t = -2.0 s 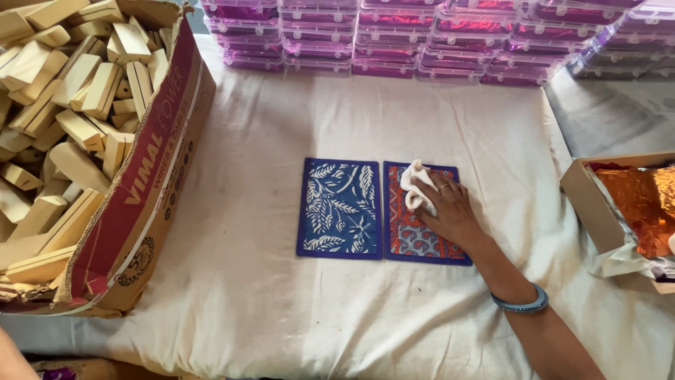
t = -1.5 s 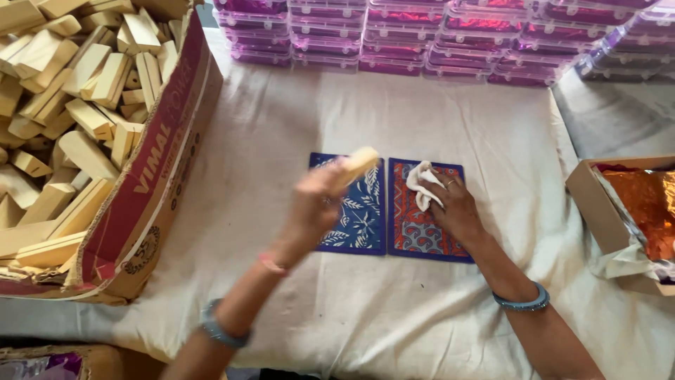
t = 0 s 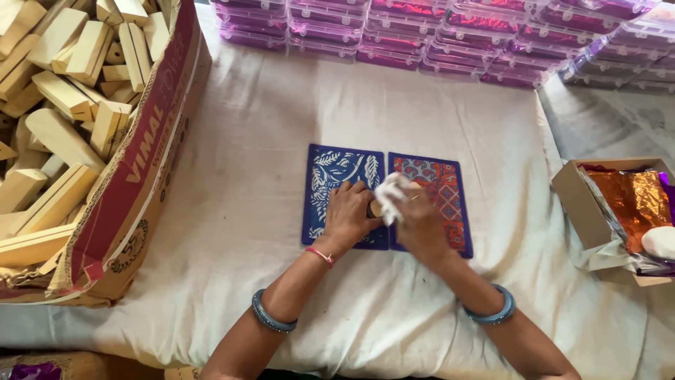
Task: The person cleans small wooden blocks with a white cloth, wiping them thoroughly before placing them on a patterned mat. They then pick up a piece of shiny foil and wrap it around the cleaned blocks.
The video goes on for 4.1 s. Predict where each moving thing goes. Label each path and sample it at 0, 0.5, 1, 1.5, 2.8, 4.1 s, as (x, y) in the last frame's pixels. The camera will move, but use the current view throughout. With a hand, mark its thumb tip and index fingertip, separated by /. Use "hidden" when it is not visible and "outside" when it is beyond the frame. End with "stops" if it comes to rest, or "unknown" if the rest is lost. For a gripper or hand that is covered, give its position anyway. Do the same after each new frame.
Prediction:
white cloth: (391, 196) (414, 182) (416, 177) (379, 200) (406, 179) (392, 179)
small wooden block with dark mark: (377, 207) (393, 198) (389, 192) (399, 185) (383, 187) (376, 184)
left hand: (381, 225)/(370, 207) (384, 218)/(384, 190) (386, 209)/(379, 189) (377, 211)/(375, 197) (382, 203)/(371, 188) (375, 198)/(373, 175)
right hand: (400, 215)/(386, 192) (418, 200)/(411, 179) (423, 196)/(415, 171) (387, 219)/(374, 196) (410, 196)/(401, 172) (398, 199)/(390, 173)

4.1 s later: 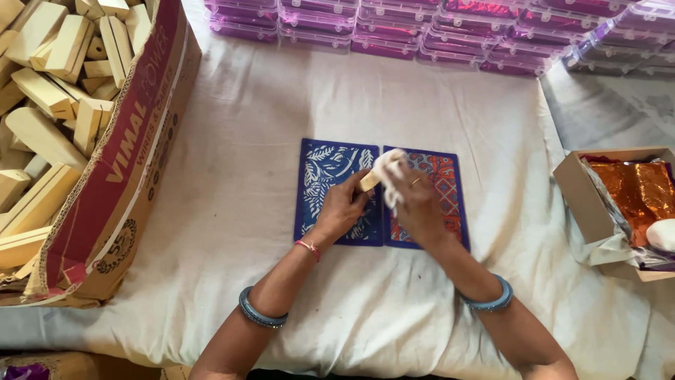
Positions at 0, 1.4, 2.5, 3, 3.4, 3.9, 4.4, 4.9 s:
white cloth: (389, 174) (382, 181) (388, 193) (393, 191) (385, 196) (401, 177) (392, 186) (378, 196)
small wooden block with dark mark: (372, 179) (371, 179) hidden (379, 185) (366, 183) (372, 182) (375, 191) (400, 186)
left hand: (372, 193)/(370, 170) (365, 174)/(367, 197) (377, 193)/(375, 176) (371, 192)/(378, 173) (373, 183)/(367, 164) (360, 181)/(352, 150) (368, 200)/(369, 148) (369, 207)/(359, 148)
right hand: (396, 194)/(387, 168) (391, 200)/(380, 174) (394, 207)/(383, 181) (386, 209)/(392, 173) (386, 213)/(384, 180) (403, 190)/(397, 161) (395, 198)/(386, 174) (385, 213)/(364, 192)

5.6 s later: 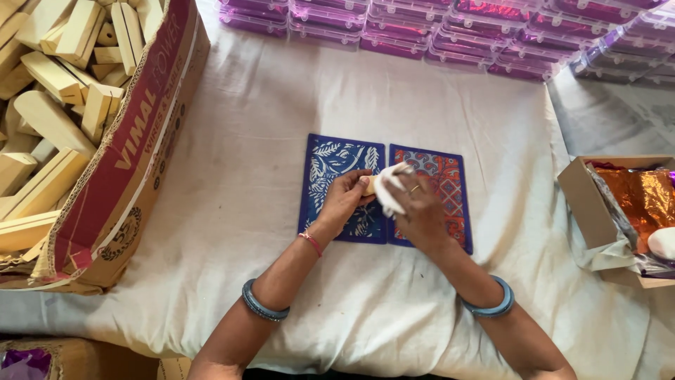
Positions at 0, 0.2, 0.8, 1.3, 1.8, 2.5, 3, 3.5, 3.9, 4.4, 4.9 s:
white cloth: (390, 188) (395, 184) (417, 183) (405, 185) (421, 185) (419, 186) (409, 188) (397, 201) (430, 183) (429, 185) (415, 195)
small wooden block with dark mark: (372, 185) (375, 184) (385, 178) (381, 179) (388, 180) (388, 183) (386, 183) (365, 173) (392, 178) (408, 185) (396, 176)
left hand: (366, 176)/(373, 173) (366, 176)/(374, 171) (379, 185)/(373, 172) (377, 182)/(377, 176) (379, 190)/(376, 177) (374, 201)/(381, 178) (384, 205)/(378, 165) (382, 194)/(365, 150) (374, 183)/(371, 171) (401, 211)/(389, 209) (391, 190)/(386, 176)
right hand: (398, 206)/(384, 180) (398, 201)/(388, 175) (414, 187)/(415, 160) (407, 195)/(403, 169) (420, 186)/(415, 163) (420, 185)/(418, 158) (409, 191)/(404, 165) (397, 206)/(395, 174) (423, 177)/(426, 165) (428, 174)/(424, 167) (404, 193)/(406, 183)

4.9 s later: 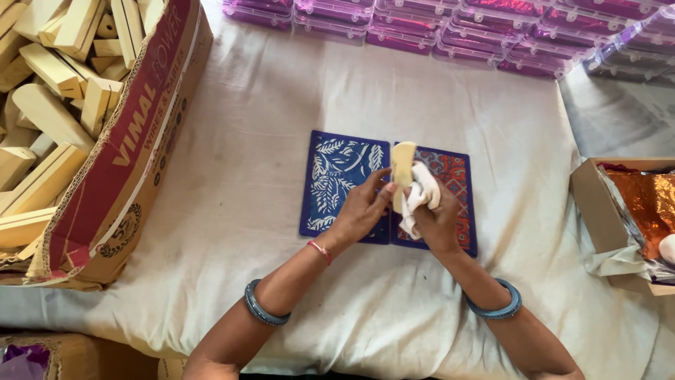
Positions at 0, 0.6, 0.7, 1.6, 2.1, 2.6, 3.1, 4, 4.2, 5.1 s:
white cloth: (421, 195) (410, 194) (390, 211) (405, 185) (367, 214) (408, 182) (378, 207) (414, 188) (409, 190) (374, 214)
small wooden block with dark mark: (402, 175) (395, 186) (391, 176) (385, 190) (363, 166) (379, 203) (363, 168) (377, 183) (382, 209) (364, 171)
left hand: (396, 189)/(391, 174) (387, 180)/(397, 179) (380, 174)/(391, 174) (383, 179)/(393, 194) (351, 158)/(369, 164) (384, 175)/(394, 190) (360, 162)/(374, 171) (375, 170)/(381, 158) (392, 180)/(401, 184) (354, 157)/(370, 160)
right hand: (409, 193)/(411, 183) (401, 205)/(407, 174) (385, 224)/(385, 193) (401, 195)/(418, 160) (375, 231)/(357, 218) (416, 196)/(406, 170) (383, 221)/(382, 190) (421, 195)/(424, 176) (414, 194)/(412, 169) (378, 237)/(359, 214)

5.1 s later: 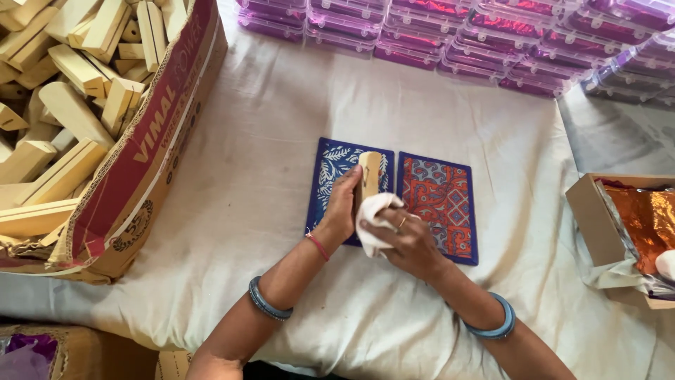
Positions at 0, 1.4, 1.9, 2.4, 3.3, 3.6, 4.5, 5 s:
white cloth: (378, 222) (393, 212) (386, 213) (386, 208) (408, 193) (412, 206) (384, 221) (421, 189)
small wooden block with dark mark: (369, 179) (381, 193) (377, 169) (372, 177) (380, 209) (388, 196) (373, 174) (387, 188)
left hand: (359, 166)/(375, 169) (377, 174)/(385, 164) (377, 173)/(376, 158) (359, 165)/(378, 171) (384, 184)/(390, 204) (393, 189)/(396, 195) (364, 167)/(377, 167) (379, 176)/(392, 179)
right hand: (382, 244)/(364, 221) (391, 204)/(397, 188) (382, 222)/(385, 192) (381, 225)/(376, 197) (404, 204)/(404, 176) (410, 202)/(409, 188) (375, 239)/(374, 213) (419, 193)/(425, 164)

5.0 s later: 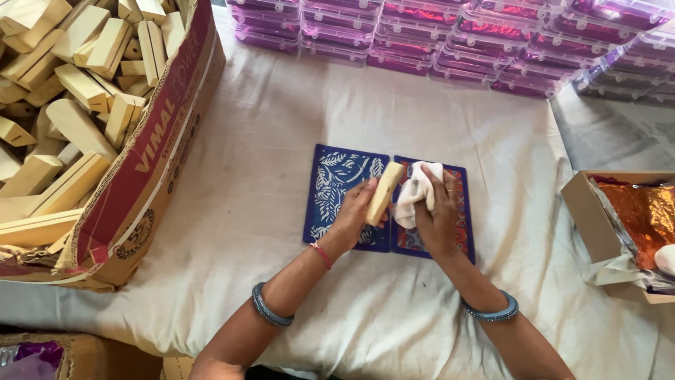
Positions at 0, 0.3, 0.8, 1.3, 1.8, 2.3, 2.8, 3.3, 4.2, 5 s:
white cloth: (418, 193) (385, 210) (395, 209) (396, 212) (394, 212) (391, 214) (386, 214) (388, 210) (442, 188) (382, 191)
small wooden block with dark mark: (384, 193) (380, 177) (344, 131) (333, 121) stops
small wooden block: (83, 89) (83, 89) (83, 89) (83, 89) (83, 89) (83, 89) hidden hidden (388, 181) (385, 177)
left hand: (376, 181)/(389, 184) (374, 177)/(385, 180) (348, 128)/(343, 123) (329, 108)/(325, 93) (152, 54)/(118, 14) (11, 173)/outside (119, 93)/(98, 83) (77, 102)/(69, 80) (373, 204)/(375, 181) (370, 213)/(365, 194)
right hand: (416, 197)/(420, 168) (384, 232)/(375, 208) (391, 226)/(389, 201) (390, 230)/(387, 205) (392, 225)/(384, 205) (392, 226)/(382, 205) (388, 228)/(380, 205) (380, 235)/(372, 205) (438, 187)/(440, 167) (380, 205)/(372, 185)

